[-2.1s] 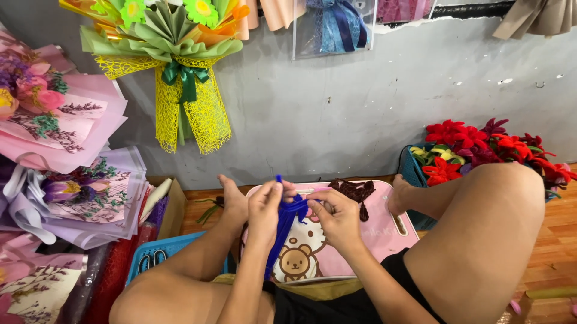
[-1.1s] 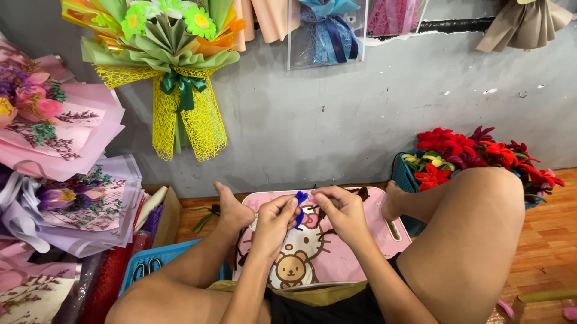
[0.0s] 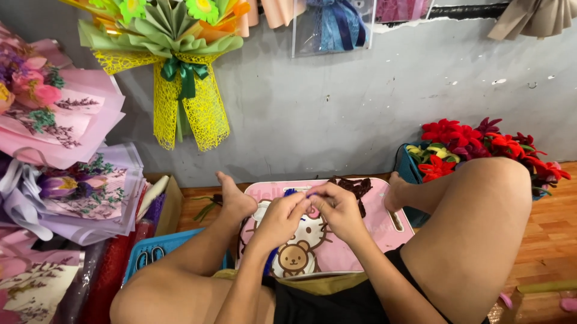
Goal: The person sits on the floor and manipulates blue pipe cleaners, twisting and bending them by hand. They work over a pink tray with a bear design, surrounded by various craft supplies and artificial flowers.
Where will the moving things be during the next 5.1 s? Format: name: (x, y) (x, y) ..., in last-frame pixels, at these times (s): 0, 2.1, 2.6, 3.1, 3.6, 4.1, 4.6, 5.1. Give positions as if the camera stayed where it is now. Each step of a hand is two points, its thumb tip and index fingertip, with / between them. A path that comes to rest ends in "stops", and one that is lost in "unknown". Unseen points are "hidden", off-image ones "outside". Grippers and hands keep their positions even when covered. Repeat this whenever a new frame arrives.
small twisted blue pipe cleaner: (307, 198) (315, 206) (298, 218) (307, 207) (307, 214) (311, 204) hidden hidden
left hand: (306, 199)/(305, 213) (228, 183)/(241, 197) (297, 216)/(294, 229) (305, 199)/(302, 219) (306, 205)/(303, 223) (313, 201)/(317, 211) (318, 202)/(323, 218) (316, 198)/(318, 217)
right hand: (310, 196)/(306, 191) (320, 206)/(315, 209) (300, 214)/(305, 221) (310, 201)/(313, 211) (309, 205)/(310, 213) (312, 201)/(314, 208) (312, 203)/(321, 218) (319, 195)/(320, 214)

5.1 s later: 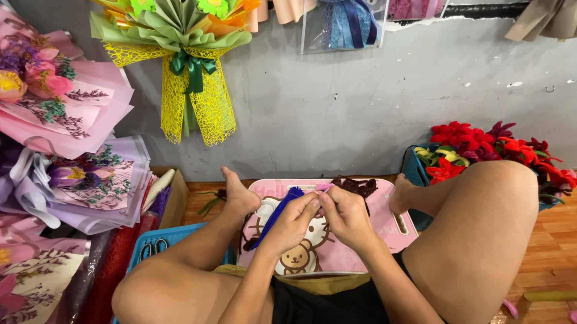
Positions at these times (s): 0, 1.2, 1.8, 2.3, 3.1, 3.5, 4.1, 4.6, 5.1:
long blue pipe cleaner: hidden hidden (293, 236) (290, 148) (289, 196) (300, 198) (305, 194) (297, 188) (292, 180)
long blue pipe cleaner: hidden hidden (298, 241) (299, 140) (306, 230) stops
left hand: (321, 195)/(322, 214) (236, 172)/(249, 188) (289, 218)/(292, 228) (280, 221)/(283, 230) (288, 185)/(287, 185) (292, 197)/(291, 199) (282, 188)/(285, 184) (293, 189)/(285, 183) (295, 180)/(306, 178)
right hand: (323, 193)/(324, 211) (285, 243)/(291, 257) (291, 239)/(290, 245) (300, 191)/(290, 193) (295, 202)/(292, 202) (308, 226)/(314, 232) (311, 207)/(313, 210) (300, 199)/(297, 199) (304, 203)/(301, 203)

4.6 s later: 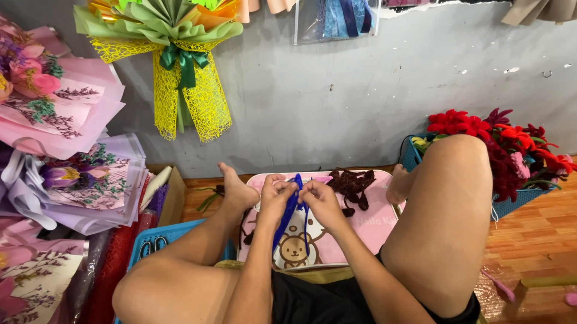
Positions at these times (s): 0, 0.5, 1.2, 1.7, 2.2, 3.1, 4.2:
long blue pipe cleaner: (298, 183) (294, 175) (287, 189) (285, 199) (299, 196) (317, 198) (330, 184)
left hand: (294, 184)/(286, 178) (297, 175)/(307, 172) (307, 195)/(309, 186) (302, 183)/(310, 180) (296, 187)/(302, 196) (315, 208)/(318, 212) (324, 205)/(324, 212)
right hand: (301, 194)/(299, 194) (306, 197)/(303, 198) (319, 177)/(309, 173) (323, 168)/(315, 165) (322, 170)/(325, 160) (309, 183)/(309, 170) (339, 164)/(339, 162)

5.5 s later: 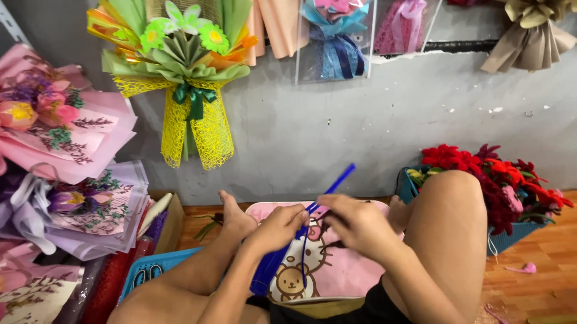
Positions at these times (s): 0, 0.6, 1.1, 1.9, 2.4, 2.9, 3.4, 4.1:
long blue pipe cleaner: (326, 192) (386, 226) (304, 266) (317, 245) (347, 263) (354, 277) (349, 251) (319, 220)
left hand: (305, 215)/(304, 224) (315, 233)/(320, 240) (325, 257)/(315, 269) (318, 237)/(321, 250) (324, 242)/(326, 239) (326, 255)/(326, 257) (327, 247)/(322, 247) (305, 214)/(307, 212)
right hand: (330, 215)/(320, 203) (324, 233)/(330, 232) (328, 260)/(336, 258) (326, 242)/(331, 249) (333, 240)/(335, 248) (331, 251)/(339, 257) (327, 240)/(336, 247) (330, 227)/(330, 226)

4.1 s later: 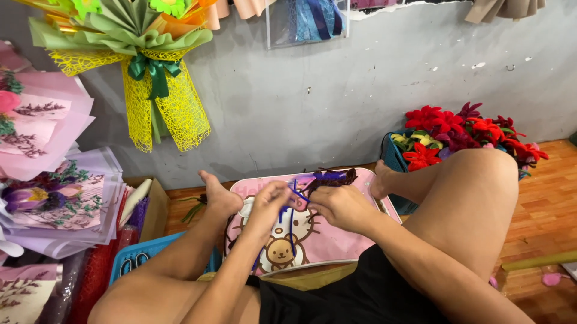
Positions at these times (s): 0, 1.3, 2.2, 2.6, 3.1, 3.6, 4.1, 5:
long blue pipe cleaner: (302, 195) (283, 183) (261, 183) (260, 185) (260, 185) (261, 186) (259, 191) (262, 193)
thin wooden stick: hidden (312, 171) (310, 162) (304, 166) (308, 161) (304, 164) (282, 181) hidden
left hand: (286, 190)/(288, 188) (269, 187)/(272, 185) (249, 183)/(251, 180) (248, 182)/(251, 179) (249, 183)/(253, 179) (249, 182)/(253, 179) (259, 189)/(261, 187) (273, 198)/(272, 199)
right hand: (313, 201)/(314, 201) (303, 178)/(296, 184) (313, 174)/(301, 179) (310, 174)/(299, 185) (311, 176)/(298, 177) (313, 175)/(309, 175) (297, 194)/(296, 192) (281, 242)/(275, 243)

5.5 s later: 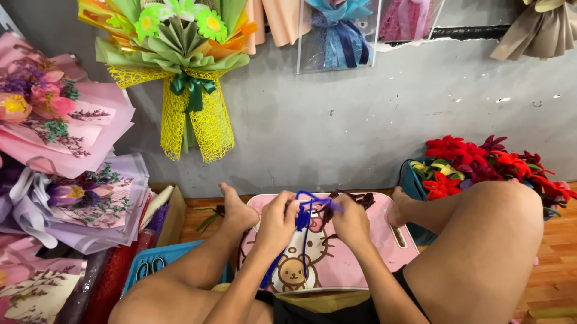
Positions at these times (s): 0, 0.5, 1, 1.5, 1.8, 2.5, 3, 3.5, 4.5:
long blue pipe cleaner: (308, 195) (304, 197) (307, 194) (308, 199) (293, 191) (312, 195) (313, 192) (316, 201) (308, 198)
left hand: (293, 200)/(294, 203) (293, 204)/(292, 206) (293, 202)/(292, 202) (294, 208)/(296, 208) (289, 208)/(291, 210) (293, 203)/(295, 204) (297, 200)/(299, 201) (300, 206)/(299, 207) (269, 191)/(278, 203)
right hand: (335, 208)/(330, 209) (322, 224)/(311, 222) (321, 221)/(310, 220) (319, 227)/(308, 225) (306, 234)/(304, 246) (317, 214)/(313, 220) (317, 210)/(313, 215) (316, 215)/(318, 217) (314, 205)/(306, 215)

